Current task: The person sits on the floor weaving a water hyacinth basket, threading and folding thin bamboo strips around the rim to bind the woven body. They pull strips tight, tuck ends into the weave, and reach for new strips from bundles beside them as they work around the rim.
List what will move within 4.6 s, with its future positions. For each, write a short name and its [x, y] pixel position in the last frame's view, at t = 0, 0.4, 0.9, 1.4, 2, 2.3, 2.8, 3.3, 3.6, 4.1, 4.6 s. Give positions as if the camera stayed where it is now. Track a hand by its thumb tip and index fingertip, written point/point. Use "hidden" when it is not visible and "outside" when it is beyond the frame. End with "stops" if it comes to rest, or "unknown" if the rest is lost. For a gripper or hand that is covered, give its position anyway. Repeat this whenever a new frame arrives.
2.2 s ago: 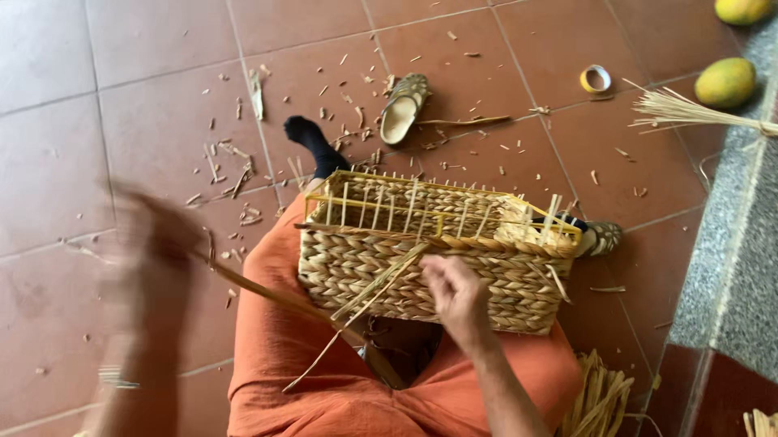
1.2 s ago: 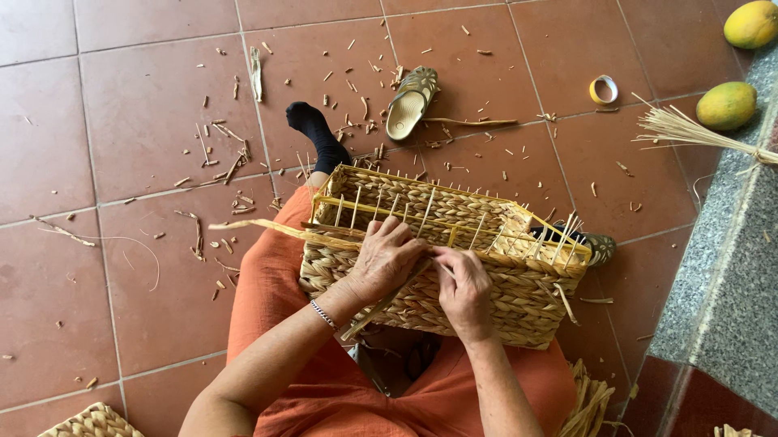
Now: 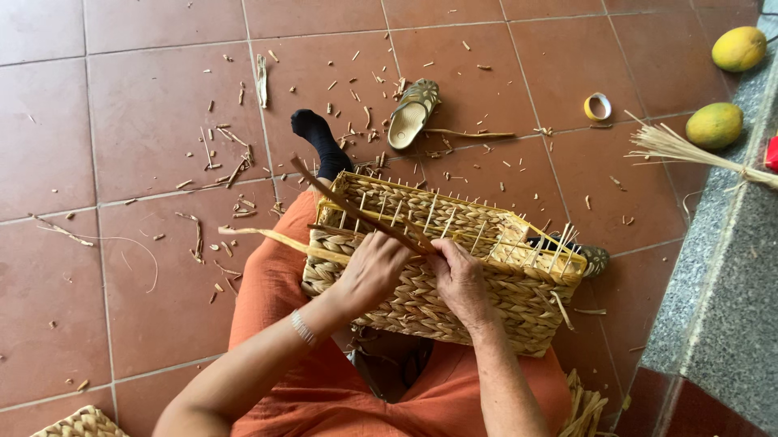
woven water hyacinth basket: [438, 266] [442, 266] [441, 266] [436, 263] [434, 265] [429, 269] [428, 265] [421, 268] [415, 268] [406, 266] [408, 267]
dried water hyacinth strip: [316, 250] [318, 255] [300, 259] [300, 257] [286, 175] [289, 149] [254, 215] [292, 244] [291, 243] [277, 237] [274, 255]
left hand: [394, 262]/[411, 252] [416, 253]/[411, 257] [360, 246]/[372, 227] [367, 282]/[363, 261] [377, 265]/[397, 260] [381, 249]/[384, 239] [380, 274]/[382, 266] [325, 255]/[332, 246] [335, 263]/[330, 244] [311, 251]/[325, 228] [362, 239]/[357, 241]
right hand: [431, 255]/[430, 250] [433, 251]/[431, 243] [417, 253]/[417, 249] [412, 235]/[405, 230] [405, 249]/[404, 242] [402, 254]/[399, 246] [395, 242]/[395, 237] [387, 240]/[390, 242] [384, 234]/[383, 229] [360, 247]/[360, 241] [369, 246]/[362, 238]

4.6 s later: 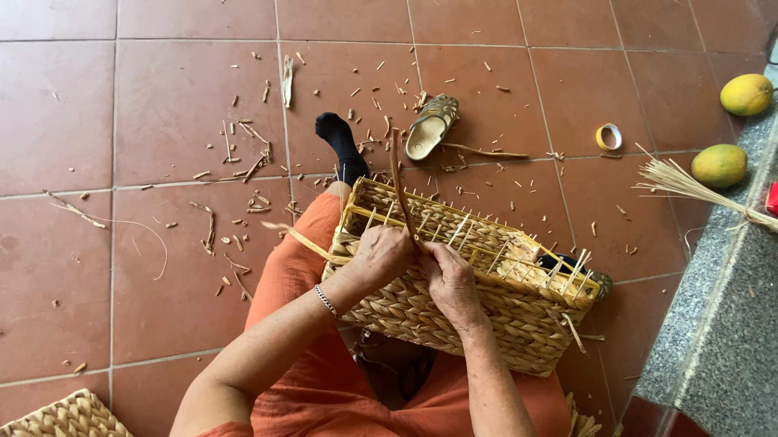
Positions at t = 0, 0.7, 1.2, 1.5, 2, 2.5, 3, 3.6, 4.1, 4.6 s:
woven water hyacinth basket: [456, 278] [461, 272] [464, 280] [470, 296] [469, 317] [489, 343] [540, 345] [439, 285] [436, 263] [439, 268]
dried water hyacinth strip: [331, 256] [313, 246] hidden hidden hidden hidden hidden hidden hidden hidden
dried water hyacinth strip: hidden hidden hidden hidden hidden outside [453, 370] [156, 184] [277, 207] [274, 211]
left hand: [410, 247]/[405, 249] [371, 250]/[375, 241] [376, 246]/[384, 242] [396, 259]/[396, 260] [391, 282]/[392, 277] [386, 298]/[395, 279] [381, 317]/[397, 305] [321, 248]/[326, 236] [388, 259]/[387, 238] [346, 277]/[344, 254]
right hand: [424, 255]/[418, 247] [411, 251]/[413, 248] [556, 314]/[556, 308] [641, 435]/[643, 430] outside outside [470, 424]/[478, 415] [400, 256]/[401, 253] [393, 261]/[398, 258] [400, 241]/[417, 229]

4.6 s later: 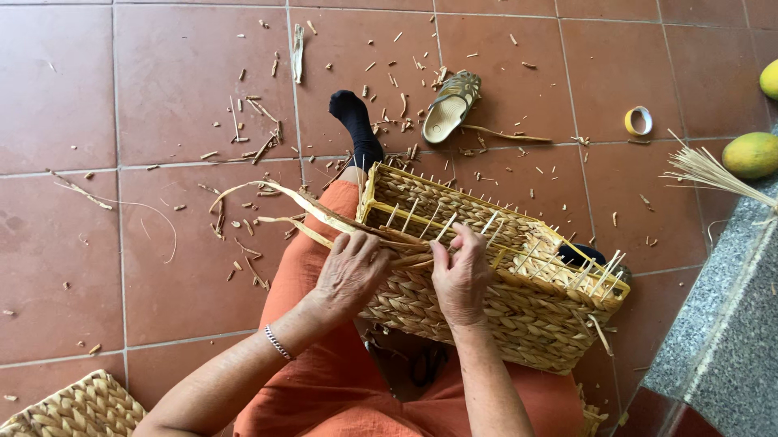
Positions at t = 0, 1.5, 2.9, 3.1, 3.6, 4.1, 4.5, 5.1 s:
woven water hyacinth basket: [479, 272] [471, 274] [462, 278] [463, 276] [458, 275] [457, 274] [455, 273] [448, 273]
dried water hyacinth strip: [319, 211] [344, 188] [261, 219] [294, 208] [315, 199] [299, 197] [254, 228] [261, 219]
left hand: [389, 278]/[388, 256] [391, 270]/[401, 250] [344, 250]/[358, 237] [365, 268]/[380, 250] [376, 228]/[374, 225] [355, 254]/[357, 225] [332, 233]/[321, 224] [309, 254]/[316, 244]
right hand: [437, 242]/[455, 232] [409, 244]/[410, 238] [389, 246]/[391, 237] [393, 244]/[394, 238] [393, 247]/[392, 236] [377, 242]/[375, 236] [375, 231]/[381, 236] [368, 236]/[356, 226]

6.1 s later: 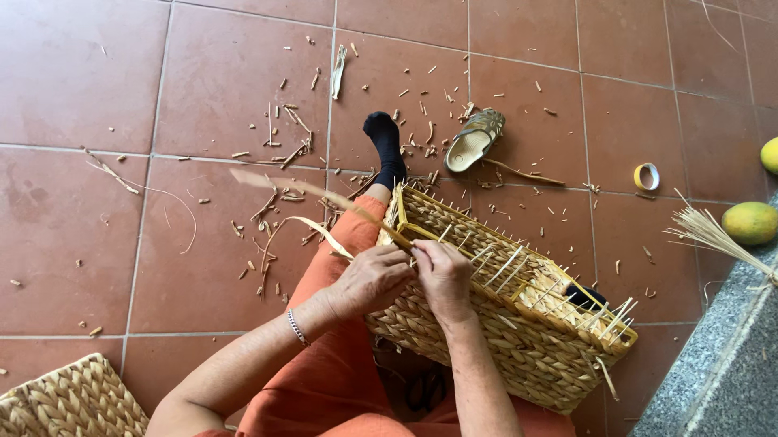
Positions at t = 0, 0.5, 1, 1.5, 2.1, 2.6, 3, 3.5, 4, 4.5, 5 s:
woven water hyacinth basket: [492, 302] [481, 307] [368, 327] [503, 342] [505, 343] [516, 332] [516, 332] [516, 332] [516, 332] [516, 332] [526, 318]
dried water hyacinth strip: hidden hidden hidden hidden outside outside outside [591, 424] [436, 321] [391, 346] [364, 280]
left hand: [408, 276]/[404, 275] [384, 252]/[379, 248] [284, 279]/[274, 276] [510, 321]/[504, 322] [511, 328]/[511, 323] [511, 346]/[521, 342] outside [563, 421]/[570, 405] [454, 344]/[459, 315] [450, 363]/[459, 344] [415, 289]/[415, 278]
right hand: [415, 248]/[417, 244] [458, 299]/[455, 282] outside outside outside outside outside outside [513, 423]/[510, 419] [466, 360]/[468, 351] [464, 286]/[473, 274]

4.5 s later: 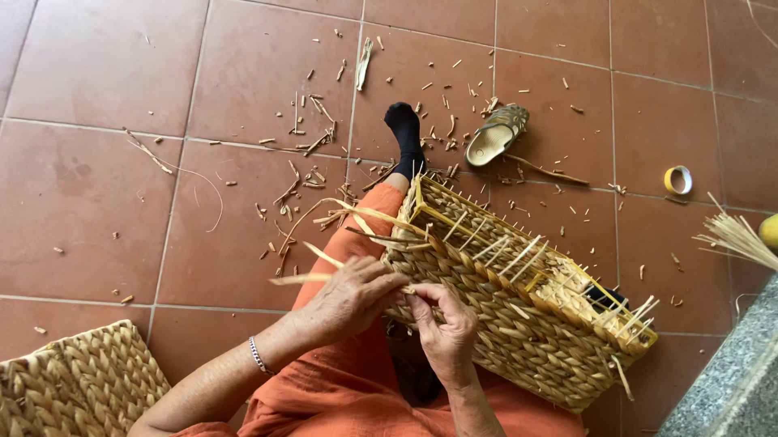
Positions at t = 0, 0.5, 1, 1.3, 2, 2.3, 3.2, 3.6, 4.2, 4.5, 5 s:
woven water hyacinth basket: [511, 297] [507, 291] [504, 289] [503, 288] [503, 289] [502, 287] [499, 281] [495, 279] [493, 279] [488, 281] [495, 280]
dried water hyacinth strip: [340, 278] [324, 222] [324, 202] [352, 194] [358, 205] [362, 201] [338, 205] hidden hidden hidden hidden
left hand: [395, 298]/[404, 280] [370, 232]/[370, 221] [380, 218]/[381, 209] [414, 230]/[416, 220] [413, 235]/[415, 222] [381, 251]/[383, 226] [399, 221]/[401, 210] [404, 213]/[413, 208] [404, 208]/[410, 204] [392, 204]/[399, 199] [360, 188]/[363, 182]
right hand: [410, 295]/[413, 287] [421, 234]/[429, 221] [418, 225]/[420, 222] [418, 241]/[416, 235] [430, 225]/[438, 215] [422, 216]/[421, 210] [418, 221]/[428, 210] [406, 220]/[410, 211] [381, 231]/[400, 216] [475, 274]/[473, 268] [518, 299]/[513, 293]

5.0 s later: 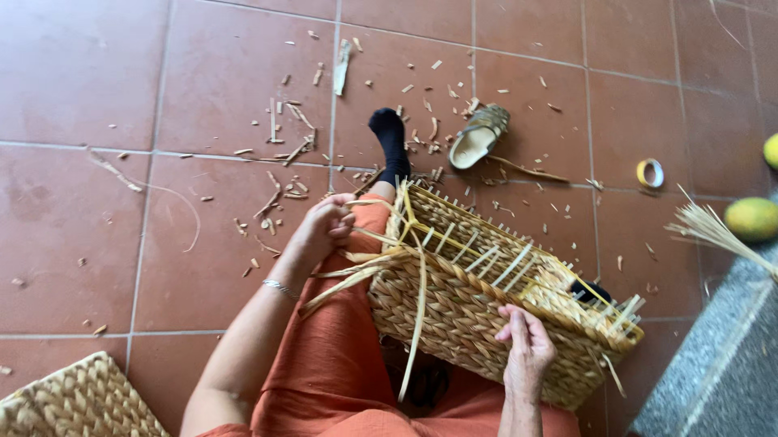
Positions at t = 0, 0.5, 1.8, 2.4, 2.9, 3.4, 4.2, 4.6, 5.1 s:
woven water hyacinth basket: [495, 297] [495, 297] [488, 294] [490, 296] [501, 305] [537, 312] [546, 415] outside outside
left hand: [351, 210]/[354, 202] [257, 179]/[292, 190] [363, 263]/[369, 253] [380, 223]/[377, 218] [331, 293]/[334, 285] [448, 297]/[434, 238] outside outside outside
right hand: [518, 314]/[512, 307] [463, 302]/[464, 290] [398, 241]/[404, 235] [396, 241]/[403, 240] [432, 232]/[441, 242] [730, 384]/[765, 397] outside outside outside

